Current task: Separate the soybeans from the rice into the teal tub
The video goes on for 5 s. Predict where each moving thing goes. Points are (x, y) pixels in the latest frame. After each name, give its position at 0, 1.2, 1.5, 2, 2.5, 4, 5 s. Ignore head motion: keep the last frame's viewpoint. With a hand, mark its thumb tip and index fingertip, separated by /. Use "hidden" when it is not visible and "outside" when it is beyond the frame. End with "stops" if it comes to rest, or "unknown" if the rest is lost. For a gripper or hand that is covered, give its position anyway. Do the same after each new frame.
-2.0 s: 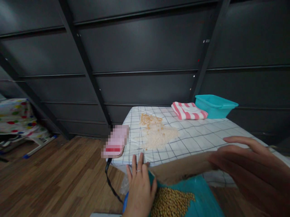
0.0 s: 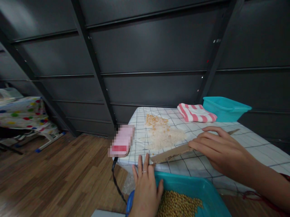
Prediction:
brown cardboard piece: (190, 147) (207, 133) (212, 129) (220, 134) (228, 142) hidden (183, 125)

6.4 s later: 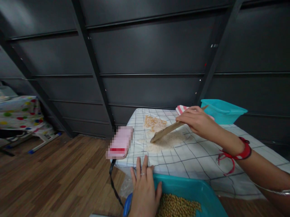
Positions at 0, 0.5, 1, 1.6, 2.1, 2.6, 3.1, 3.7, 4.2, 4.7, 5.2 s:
brown cardboard piece: (179, 124) (184, 131) (189, 142) (197, 148) (199, 151) (201, 153) (215, 165) (188, 125) (183, 123) (188, 124) (192, 139)
right hand: (185, 120)/(175, 122) (198, 128)/(185, 129) (202, 140)/(190, 142) (214, 147)/(198, 149) (216, 150)/(200, 153) (216, 152)/(200, 156) (244, 163)/(221, 167) (192, 124)/(182, 124) (186, 117)/(178, 120) (198, 120)/(185, 121) (207, 134)/(193, 136)

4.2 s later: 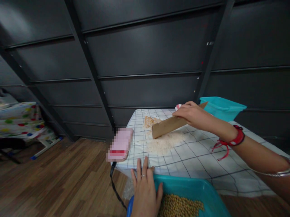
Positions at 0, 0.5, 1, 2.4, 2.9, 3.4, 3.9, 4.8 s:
brown cardboard piece: (179, 122) (183, 123) (187, 138) (202, 146) (209, 152) (220, 150) (231, 158) hidden
right hand: (181, 116)/(174, 119) (192, 119)/(179, 120) (201, 132)/(188, 135) (222, 145)/(203, 145) (230, 151)/(210, 152) (243, 153)/(219, 151) (258, 164)/(229, 159) unknown

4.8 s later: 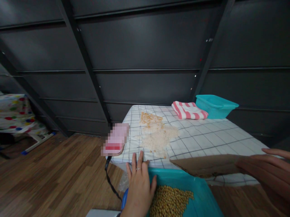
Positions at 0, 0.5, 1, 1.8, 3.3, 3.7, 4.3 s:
brown cardboard piece: hidden hidden hidden (217, 149) (215, 160) (213, 157) (211, 152)

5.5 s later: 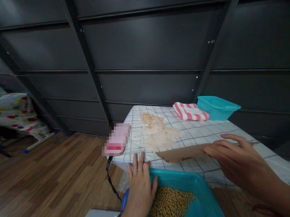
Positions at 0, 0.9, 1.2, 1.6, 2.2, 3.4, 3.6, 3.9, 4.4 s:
brown cardboard piece: (203, 151) (206, 159) (195, 147) (195, 151) (208, 167) (224, 135) (232, 138) (231, 139) (238, 147)
right hand: (220, 154)/(202, 154) (231, 161)/(209, 163) (207, 148)/(193, 149) (213, 161)/(196, 163) (229, 160)/(209, 162) (241, 135)/(220, 131) (251, 139)/(229, 134) (251, 139)/(229, 134) (264, 151)/(239, 147)

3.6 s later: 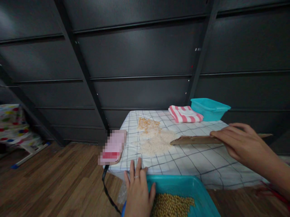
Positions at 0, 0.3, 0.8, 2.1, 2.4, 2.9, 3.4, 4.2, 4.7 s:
brown cardboard piece: (213, 140) (213, 140) (217, 148) (212, 158) (211, 164) (208, 154) (187, 141) (180, 125) (185, 128)
right hand: (227, 139)/(210, 136) (228, 139)/(210, 136) (237, 149)/(218, 148) (232, 160)/(211, 162) (231, 168)/(210, 169) (228, 153)/(207, 155) (204, 140)/(189, 139) (190, 123)/(177, 121) (195, 125)/(180, 127)

